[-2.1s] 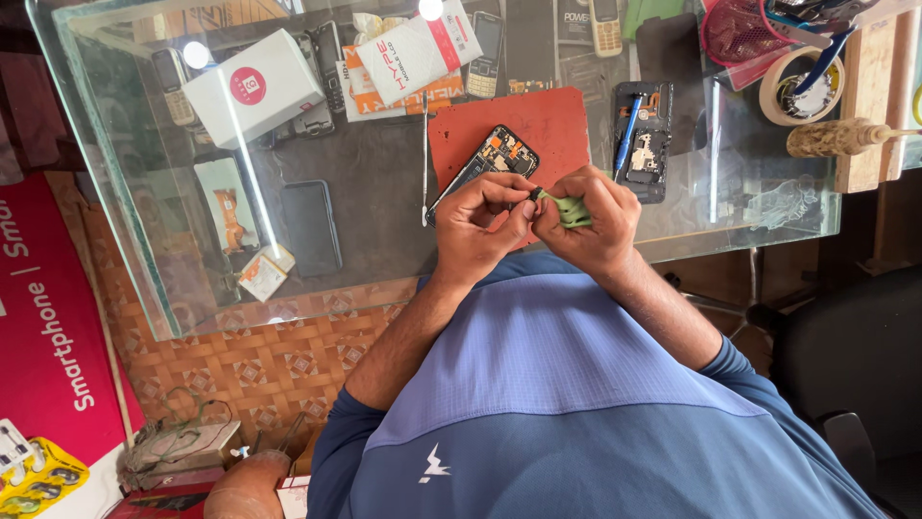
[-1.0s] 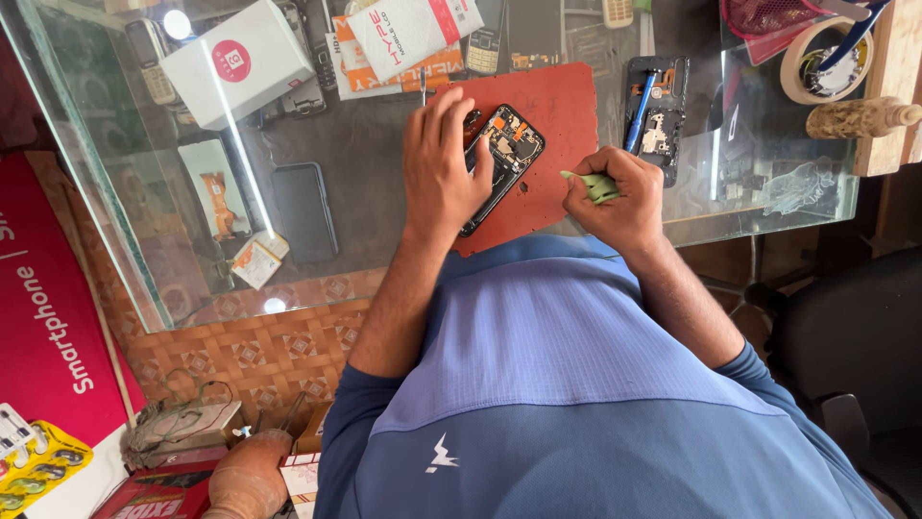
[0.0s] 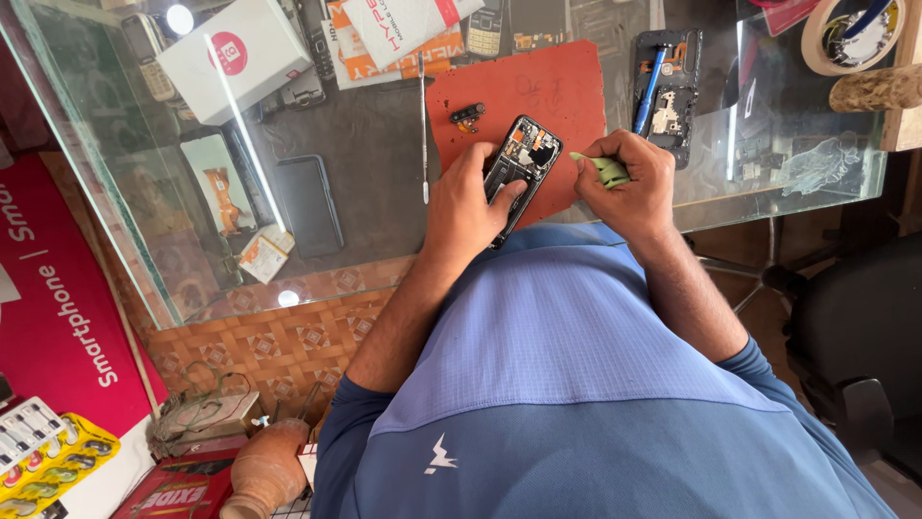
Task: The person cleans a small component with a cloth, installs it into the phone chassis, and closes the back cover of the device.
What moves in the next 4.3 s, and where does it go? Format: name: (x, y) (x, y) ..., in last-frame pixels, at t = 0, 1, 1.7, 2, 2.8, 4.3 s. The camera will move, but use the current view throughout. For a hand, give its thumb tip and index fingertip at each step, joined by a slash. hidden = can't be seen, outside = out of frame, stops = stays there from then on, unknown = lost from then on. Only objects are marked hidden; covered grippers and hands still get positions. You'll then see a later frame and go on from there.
green cleaning cloth: (608, 170) (569, 142) (594, 143) (594, 144) (606, 140) (608, 137)
open phone chassis: (516, 176) (530, 180) (545, 175) (545, 174) (554, 162) (560, 154)
left hand: (526, 181)/(496, 150) (539, 173)/(537, 142) (545, 169)/(534, 140) (545, 172)/(531, 147) (552, 178)/(540, 153) (559, 171)/(547, 145)
right hand: (584, 159)/(597, 160) (548, 138)/(555, 127) (563, 136)/(580, 124) (560, 138)/(587, 106) (564, 144)/(585, 102) (569, 136)/(587, 97)

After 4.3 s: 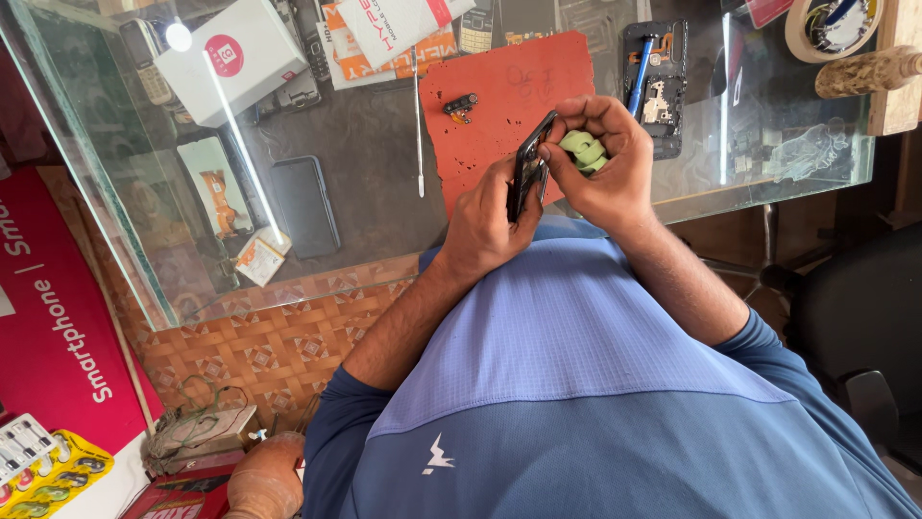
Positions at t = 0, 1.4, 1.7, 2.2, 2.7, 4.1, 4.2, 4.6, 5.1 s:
green cleaning cloth: (583, 150) (628, 125) (605, 144) (590, 172) (599, 190) (608, 244) stops
tiny black phone component: hidden hidden hidden hidden (556, 174) (553, 229) stops
left hand: (536, 184)/(522, 159) (530, 158)/(526, 133) (540, 149)/(529, 111) (540, 176)/(548, 146) (546, 181)/(552, 164) (545, 234)/(548, 219) stops
right hand: (545, 150)/(561, 111) (601, 106)/(608, 101) (584, 126)/(583, 116) (557, 164)/(554, 146) (558, 183)/(551, 164) (560, 225)/(570, 217) (559, 227)/(571, 220) (559, 225)/(571, 218) (566, 227)/(578, 219)

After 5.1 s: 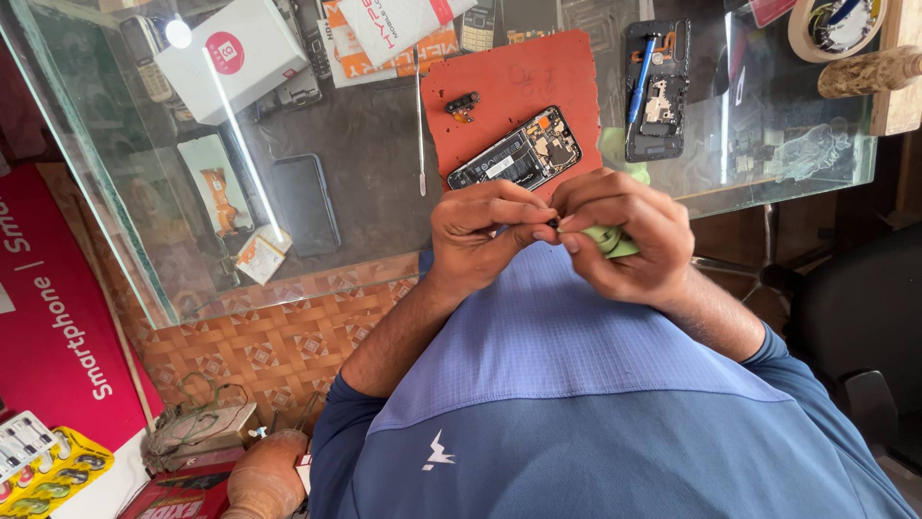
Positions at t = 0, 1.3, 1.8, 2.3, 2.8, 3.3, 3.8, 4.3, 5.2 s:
green cleaning cloth: (609, 239) (610, 238) (609, 239) (607, 233) (609, 232) (612, 232) (608, 229) (592, 224) (516, 215)
tiny black phone component: (555, 223) (560, 226) (560, 223) (560, 221) (563, 220) (565, 219) (558, 209) (548, 207) (480, 195)
left hand: (544, 230)/(546, 213) (551, 230)/(553, 214) (549, 227)/(551, 211) (549, 227)/(551, 211) (555, 227)/(555, 214) (555, 224)/(559, 210) (546, 213)/(551, 199) (539, 210)/(541, 198) (473, 201)/(473, 189)
right hand: (564, 224)/(575, 216) (568, 219)/(581, 212) (567, 219)/(580, 215) (567, 217)/(581, 214) (569, 214)/(584, 207) (571, 213)/(586, 207) (569, 213)/(578, 207) (557, 209)/(567, 201) (492, 207)/(501, 201)

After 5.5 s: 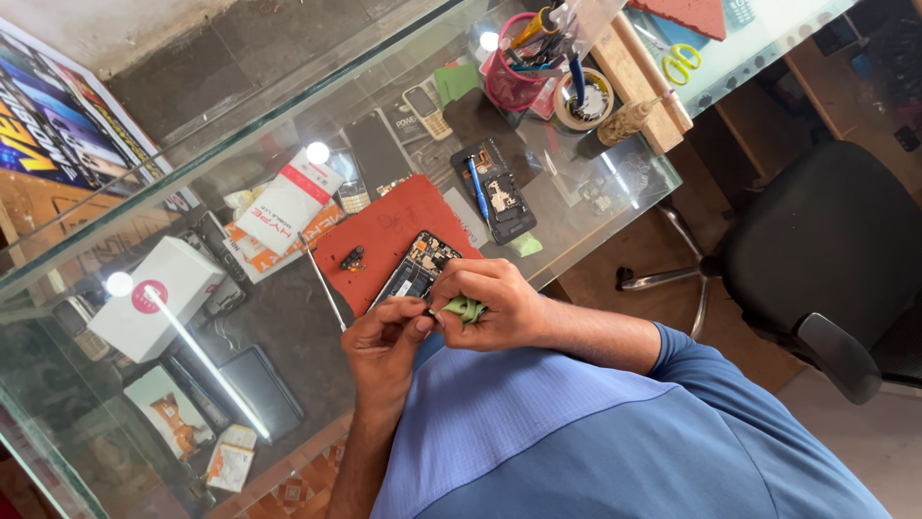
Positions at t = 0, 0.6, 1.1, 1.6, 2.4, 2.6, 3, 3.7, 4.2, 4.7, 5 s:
green cleaning cloth: (464, 308) (487, 311) (482, 317) (483, 310) (480, 301) (483, 294) (482, 301) (481, 301) (471, 294) (469, 295) (462, 209)
tiny black phone component: (428, 311) (460, 309) (465, 310) (465, 304) (465, 292) (468, 293) (467, 296) (465, 292) (455, 285) (454, 288) (431, 265)
left hand: (425, 318)/(421, 306) (457, 316)/(453, 305) (457, 319)/(455, 306) (459, 315)/(455, 301) (460, 303)/(458, 289) (462, 306)/(460, 292) (464, 306)/(460, 293) (460, 303)/(454, 287) (453, 294)/(447, 282) (452, 297)/(445, 283) (431, 279)/(427, 268)
right hand: (441, 313)/(443, 304) (469, 305)/(474, 295) (468, 306)/(474, 296) (470, 298)/(475, 288) (471, 290)/(476, 282) (470, 285)/(477, 275) (472, 290)/(474, 281) (468, 289)/(475, 279) (462, 281)/(469, 271) (461, 279)/(467, 271) (454, 191)/(459, 184)

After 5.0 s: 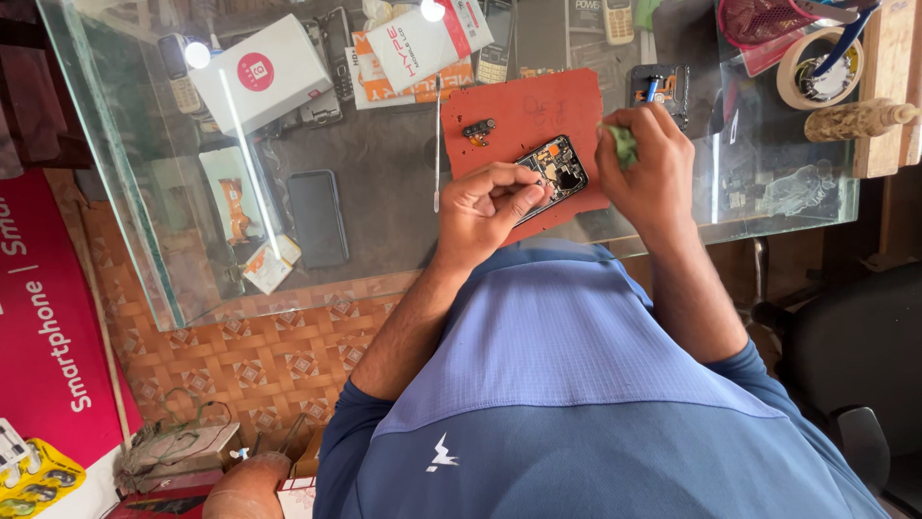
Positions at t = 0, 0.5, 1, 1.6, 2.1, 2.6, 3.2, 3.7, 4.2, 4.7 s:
green cleaning cloth: (621, 144) (645, 139) stops
open phone chassis: (539, 177) (539, 177) (543, 179) (554, 181) (531, 203) (531, 207) (529, 207) (530, 209) stops
left hand: (534, 194)/(536, 183) (546, 186)/(544, 171) (566, 212)/(545, 156) (564, 213)/(543, 161) (544, 179)/(535, 152) (543, 181)/(536, 161) (549, 177)/(538, 164) (555, 180)/(541, 165) (549, 185)/(537, 168) (549, 190)/(536, 175)
right hand: (600, 123)/(610, 118) (554, 186)/(561, 180) (571, 174)/(576, 169) (597, 166)/(605, 159) (576, 170)/(582, 160) (564, 169)/(568, 155) (557, 170)/(561, 157) (563, 174)/(560, 158) (558, 177)/(555, 161) (561, 183)/(557, 168)

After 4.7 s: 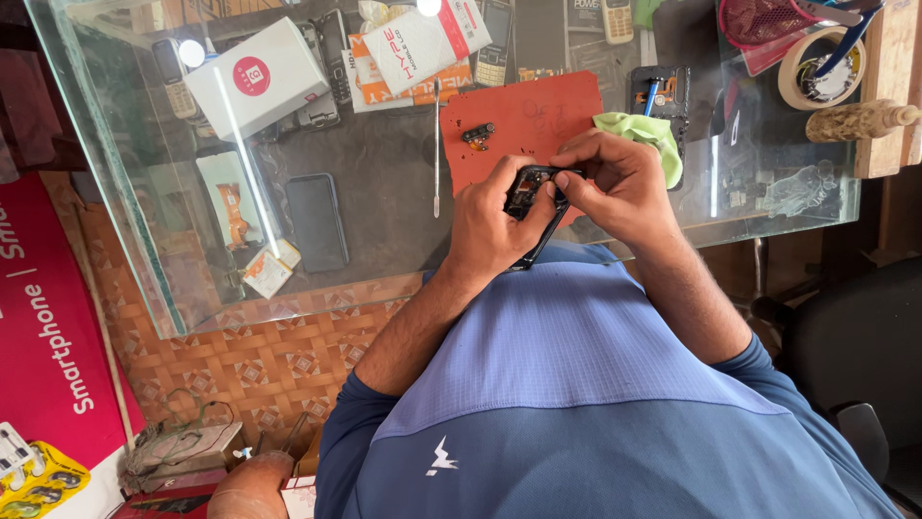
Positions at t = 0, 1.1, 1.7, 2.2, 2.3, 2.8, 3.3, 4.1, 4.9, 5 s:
open phone chassis: (536, 215) (533, 211) (532, 211) (534, 216) (534, 216) (535, 215) (537, 213) (531, 190) stops
left hand: (552, 186)/(538, 171) (541, 177)/(539, 166) (548, 176)/(539, 168) (548, 184)/(540, 171) (549, 186)/(542, 173) (547, 185)/(543, 171) (544, 185)/(542, 165) (470, 148)/(465, 131) (529, 150)/(525, 143) (532, 149)/(529, 143)
right hand: (563, 179)/(559, 163) (561, 164)/(567, 155) (557, 164)/(564, 155) (558, 174)/(560, 160) (559, 174)/(564, 165) (560, 179)/(556, 161) (558, 174)/(560, 161) (572, 150)/(570, 137) (571, 159)/(569, 139) (570, 160)/(567, 140)

